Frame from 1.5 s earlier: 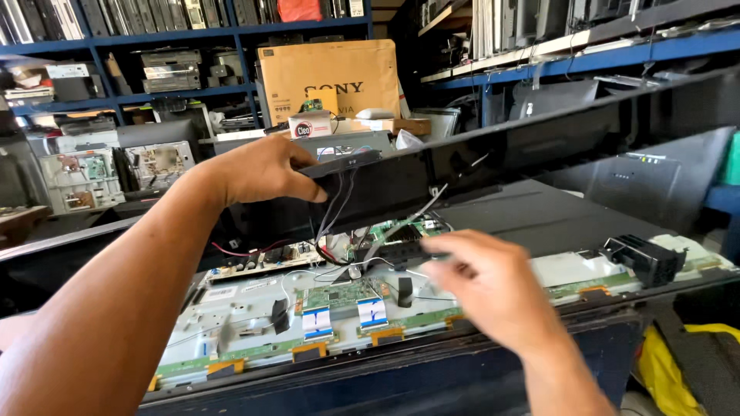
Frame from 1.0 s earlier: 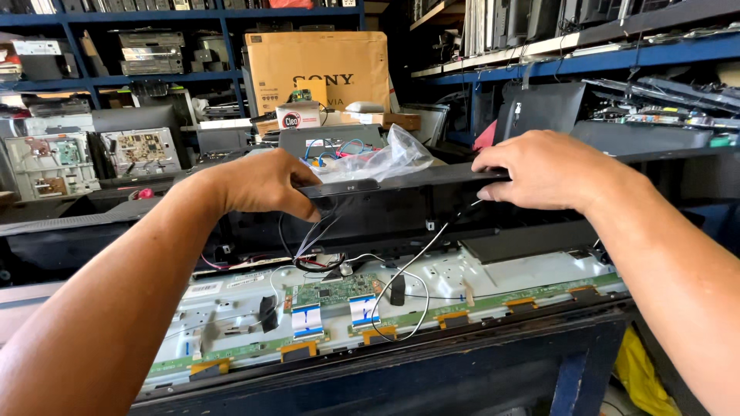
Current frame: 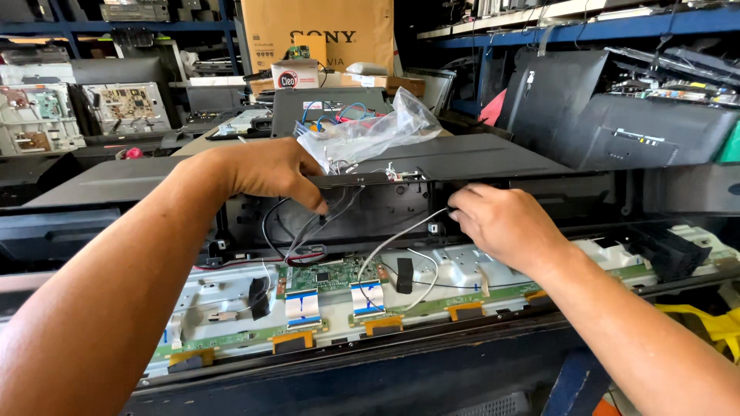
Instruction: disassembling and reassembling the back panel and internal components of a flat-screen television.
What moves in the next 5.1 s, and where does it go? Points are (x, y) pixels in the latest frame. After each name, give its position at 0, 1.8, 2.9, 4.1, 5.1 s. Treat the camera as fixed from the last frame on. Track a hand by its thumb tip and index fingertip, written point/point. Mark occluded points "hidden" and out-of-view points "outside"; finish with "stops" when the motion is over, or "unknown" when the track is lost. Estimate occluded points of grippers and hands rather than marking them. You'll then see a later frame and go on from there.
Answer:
white and black speaker wire: (382, 245) (424, 267) (440, 253) (416, 257) (396, 219)
left hand: (322, 206)/(306, 202) (420, 197)/(418, 184) (441, 220)/(441, 224) (392, 248)/(391, 246) (369, 232)/(366, 237)

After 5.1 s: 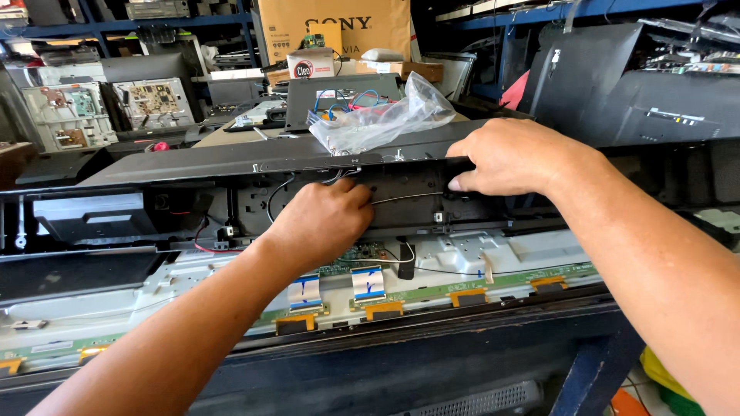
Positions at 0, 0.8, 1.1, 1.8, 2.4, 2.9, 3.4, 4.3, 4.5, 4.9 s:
long black plastic TV back cover: (341, 199) (337, 209) (334, 208) (320, 208) (348, 200) (364, 202) (342, 206) (340, 206) stops
white and black speaker wire: (387, 201) (418, 268) (418, 268) (371, 242) (450, 194) (459, 193) (436, 197) (414, 248) stops
left hand: (361, 214)/(359, 219) (424, 193)/(433, 187) (372, 190)/(355, 174) (386, 190)/(386, 162) (416, 193)/(435, 153) (424, 205)/(442, 151) (414, 203)/(431, 153) (417, 173)/(423, 161) stops
right hand: (459, 177)/(457, 175) (469, 177)/(457, 175) (480, 188)/(470, 167) (458, 212)/(454, 198) (505, 191)/(488, 187) (544, 207)/(534, 204) (483, 207)/(482, 193) (478, 221)/(483, 227) (476, 235)/(487, 226) (452, 206)/(452, 198)

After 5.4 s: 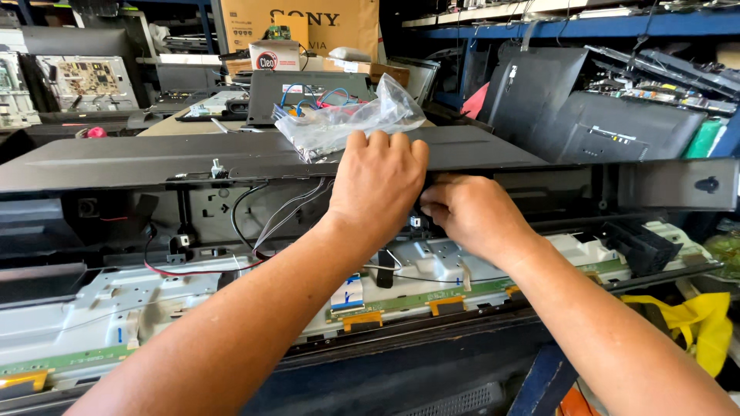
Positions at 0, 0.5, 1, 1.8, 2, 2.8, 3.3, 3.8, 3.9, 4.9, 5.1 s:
long black plastic TV back cover: (306, 213) (311, 211) (309, 213) (304, 203) (306, 203) (319, 202) (322, 169) (321, 180) (324, 180) (318, 200) (316, 200)
white and black speaker wire: (387, 260) (385, 258) (386, 259) (352, 228) (363, 178) (354, 206) (355, 241) (399, 160) (399, 162) (386, 251) (359, 235)
left hand: (402, 171)/(406, 165) (404, 172)/(409, 162) (403, 170)/(410, 163) (268, 191)/(293, 156) (265, 189)/(295, 158) (296, 182)/(284, 161) (300, 144)/(290, 122) (301, 147)/(305, 139) (297, 149)/(308, 143) (311, 176)/(303, 153) (313, 186)/(299, 155)
right hand: (427, 209)/(423, 204) (428, 207)/(424, 197) (428, 219)/(428, 211) (393, 252)/(390, 248) (396, 213)/(392, 207) (400, 228)/(387, 211) (441, 236)/(415, 230) (393, 234)/(389, 227) (386, 229)/(380, 214) (370, 237)/(369, 235) (352, 210)/(357, 206)

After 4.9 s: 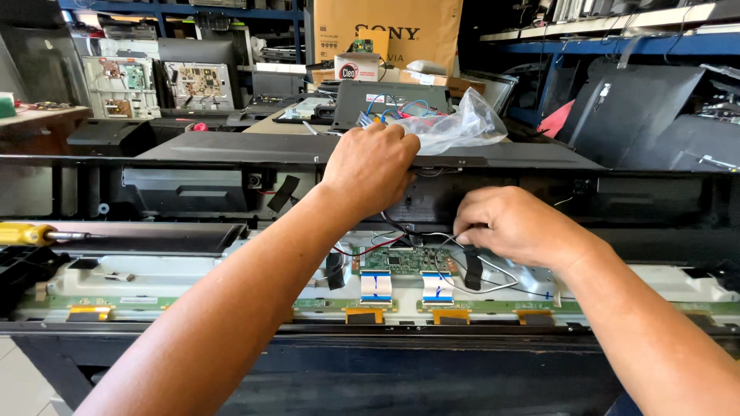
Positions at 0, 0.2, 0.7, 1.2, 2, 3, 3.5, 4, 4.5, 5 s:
white and black speaker wire: (468, 254) (442, 237) (417, 242) (416, 245) (416, 244) (416, 247) (418, 247) (410, 249) (405, 220) (399, 214)
left hand: (407, 177)/(403, 156) (409, 186)/(400, 157) (390, 197)/(396, 162) (386, 180)/(398, 163) (384, 184)/(397, 165) (391, 181)/(398, 166) (391, 188)/(419, 167) (389, 197)/(396, 185) (397, 205)/(393, 184) (396, 202)/(391, 185)
right hand: (456, 238)/(455, 236) (440, 212)/(445, 209) (420, 207)/(420, 201) (417, 209)/(418, 205) (415, 209)/(419, 208) (416, 209)/(414, 208) (417, 213)/(417, 210) (417, 210)/(416, 204) (417, 202)/(414, 198) (414, 200)/(412, 200)

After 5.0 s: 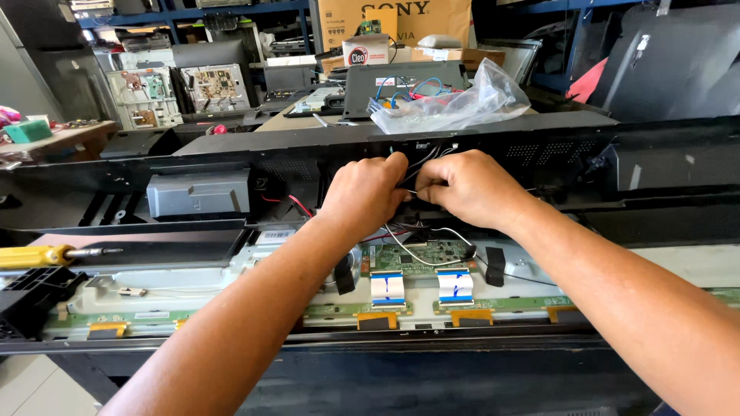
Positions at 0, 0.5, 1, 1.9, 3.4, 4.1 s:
long black plastic TV back cover: (419, 183) (419, 181) (419, 185) (417, 181) (416, 183) (443, 120)
white and black speaker wire: (407, 208) (400, 202) (401, 205) (395, 210) (444, 192) (444, 192)
red and black speaker wire: (301, 206) (301, 206) (301, 206) (301, 206) (334, 222) (297, 174)
left hand: (402, 195)/(395, 178) (402, 196)/(392, 180) (399, 194)/(391, 180) (404, 194)/(390, 184) (318, 223)/(318, 226) (340, 240)/(353, 237)
right hand: (421, 193)/(419, 193) (421, 199)/(415, 196) (417, 200)/(414, 198) (406, 197)/(412, 193) (464, 172)/(469, 148) (514, 110)/(541, 89)

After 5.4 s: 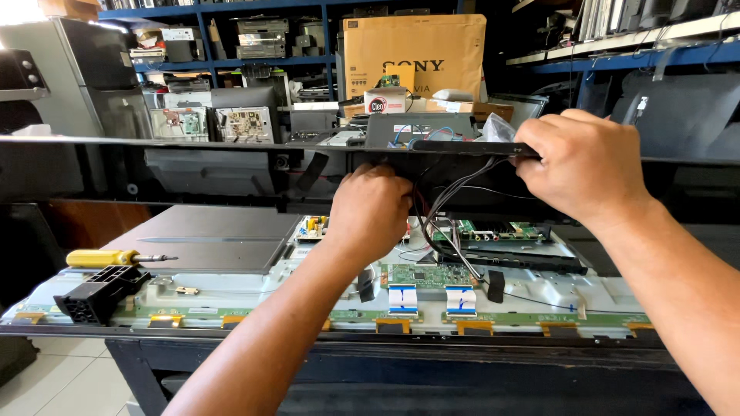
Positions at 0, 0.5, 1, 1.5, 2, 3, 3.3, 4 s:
long black plastic TV back cover: (453, 183) (427, 202) (421, 216) (419, 218) (412, 219) stops
red and black speaker wire: (414, 202) (399, 212) (396, 223) (395, 221) (396, 225) (407, 221) stops
left hand: (405, 200)/(400, 203) (400, 213)/(398, 208) (393, 221)/(387, 217) (394, 222)/(393, 222) (397, 225)/(396, 225) (400, 225)/(396, 220) (397, 225)/(395, 220) (393, 221)/(391, 223)
right hand: (534, 146)/(532, 151) (477, 172)/(476, 164) (462, 189)/(463, 178) (457, 195)/(457, 184) (413, 226)/(415, 221) (405, 216)/(403, 215) (409, 230)/(403, 217) (402, 233)/(405, 225)

